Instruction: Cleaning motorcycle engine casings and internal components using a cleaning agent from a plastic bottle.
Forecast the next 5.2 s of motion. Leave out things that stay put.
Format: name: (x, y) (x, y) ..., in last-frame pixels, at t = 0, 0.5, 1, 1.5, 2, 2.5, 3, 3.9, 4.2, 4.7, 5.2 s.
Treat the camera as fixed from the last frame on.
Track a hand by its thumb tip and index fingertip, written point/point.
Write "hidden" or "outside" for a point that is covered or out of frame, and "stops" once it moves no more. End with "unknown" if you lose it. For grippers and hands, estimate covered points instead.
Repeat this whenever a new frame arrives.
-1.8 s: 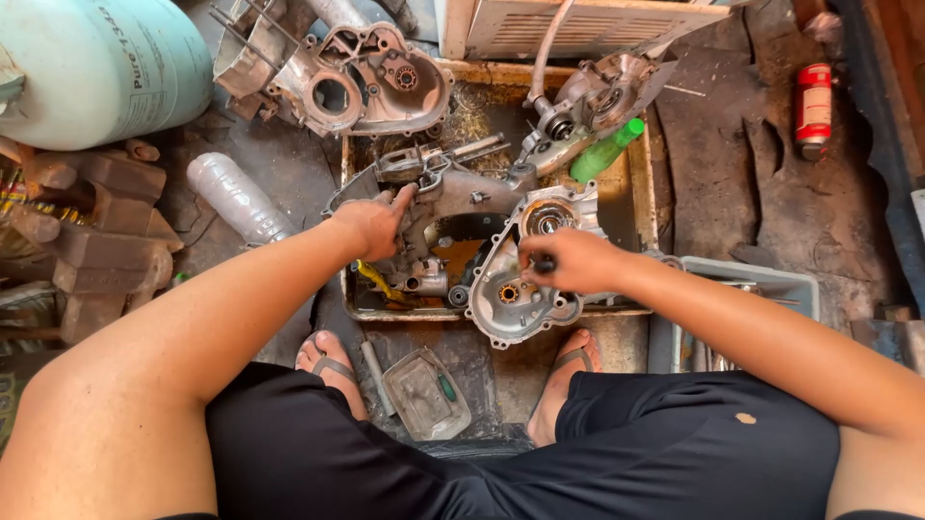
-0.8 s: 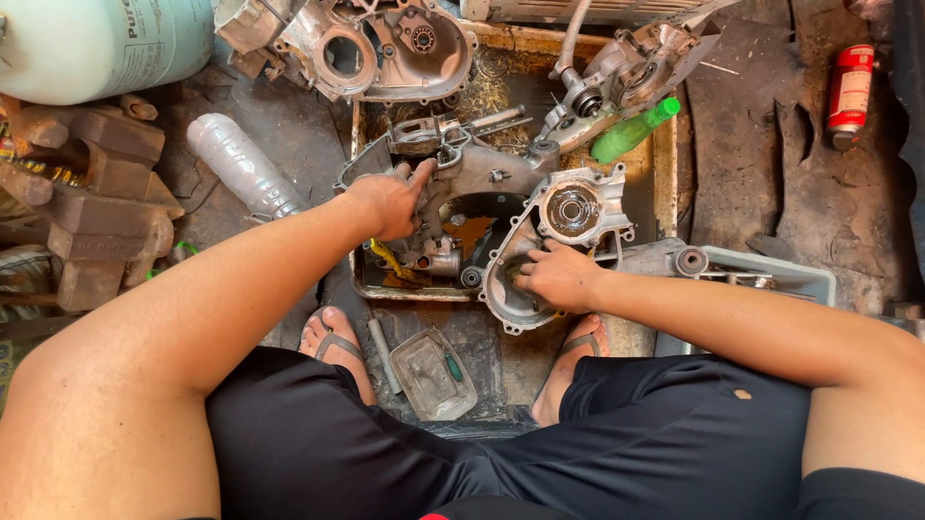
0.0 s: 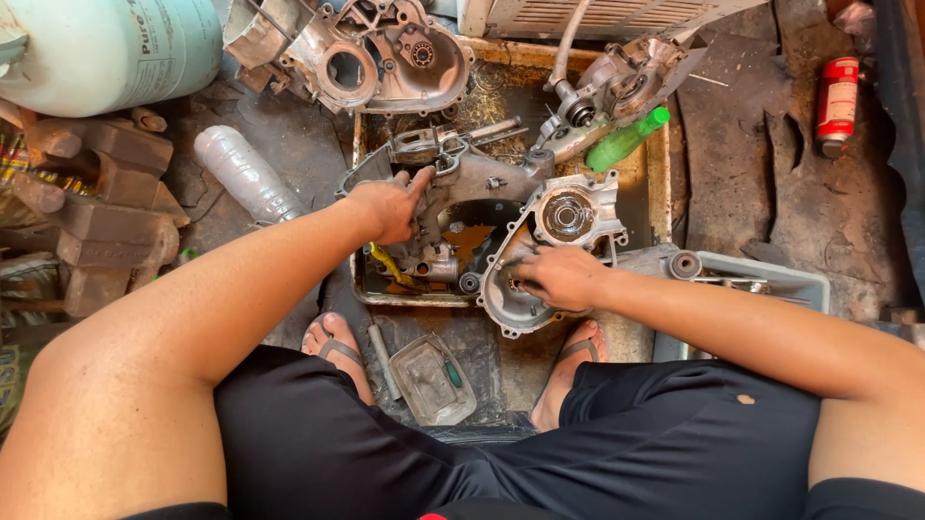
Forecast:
small dark-handled cleaning brush: (520, 274) (525, 277) (543, 265) (533, 291) (541, 282) (533, 287) (525, 290) (522, 287) (532, 286) (524, 278) (529, 276)
right hand: (522, 289)/(525, 283) (524, 290)/(531, 280) (532, 270)/(529, 265) (525, 303)/(524, 301) (538, 299)/(546, 295) (540, 304)/(544, 298) (527, 312)/(532, 305) (534, 305)/(534, 297) (540, 300)/(542, 297) (505, 289)/(509, 286) (507, 287)/(504, 287)

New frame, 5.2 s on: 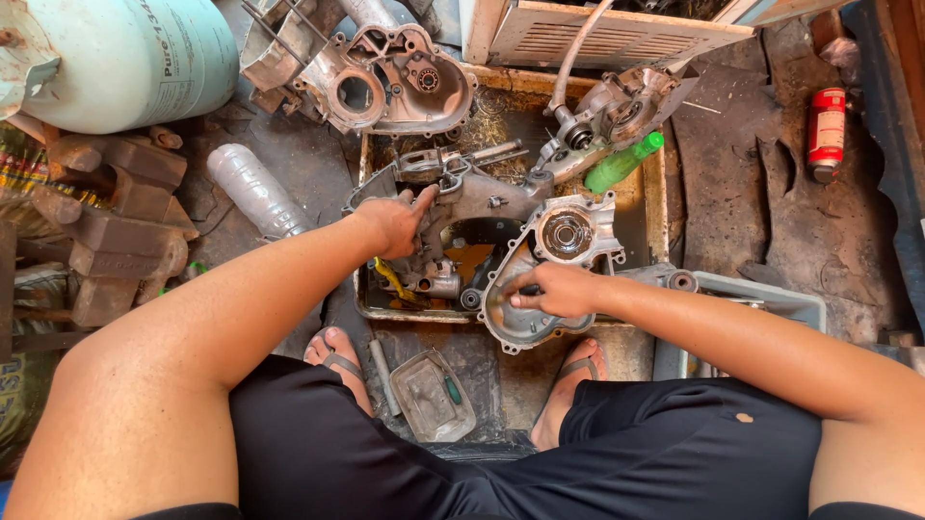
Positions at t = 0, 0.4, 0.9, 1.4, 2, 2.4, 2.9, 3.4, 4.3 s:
small dark-handled cleaning brush: (528, 290) (516, 293) (527, 300) (532, 302) (527, 304) (534, 308) (528, 306) (522, 300) (529, 304)
right hand: (506, 301)/(503, 300) (522, 310)/(532, 306) (541, 313)/(540, 310) (542, 317)/(548, 313) (536, 324)/(539, 318) (551, 329)/(550, 319) (535, 327)/(540, 321) (543, 319)/(536, 311) (540, 325)/(543, 317)

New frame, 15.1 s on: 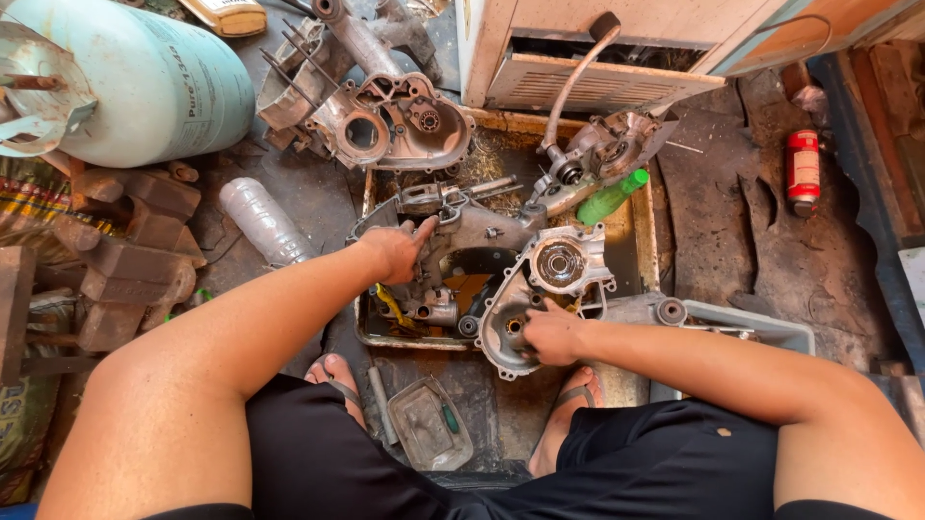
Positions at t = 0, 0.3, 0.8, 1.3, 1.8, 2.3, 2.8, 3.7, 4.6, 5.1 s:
small dark-handled cleaning brush: (528, 341) (518, 326) (517, 325) (522, 329) (526, 333) (527, 333) (518, 329) (530, 305) (513, 339) (516, 326)
right hand: (526, 360)/(532, 354) (530, 347)/(528, 340) (534, 343)/(526, 335) (536, 346)/(533, 340) (538, 349)/(540, 345) (538, 356)/(541, 348) (532, 351)/(531, 344) (529, 315)/(532, 308) (495, 349)/(503, 345) (504, 334)/(508, 326)

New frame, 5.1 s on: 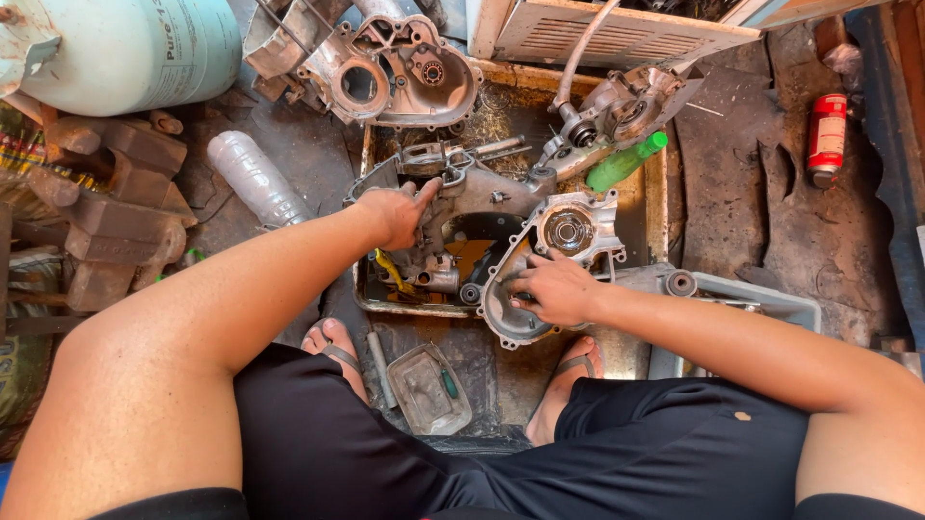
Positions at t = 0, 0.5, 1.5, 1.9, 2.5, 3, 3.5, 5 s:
right hand: (509, 304)/(513, 295) (530, 328)/(538, 319) (533, 320)/(540, 313) (524, 320)/(532, 309) (527, 323)/(532, 314) (528, 324)/(529, 315) (523, 321)/(529, 313) (532, 323)/(544, 312)

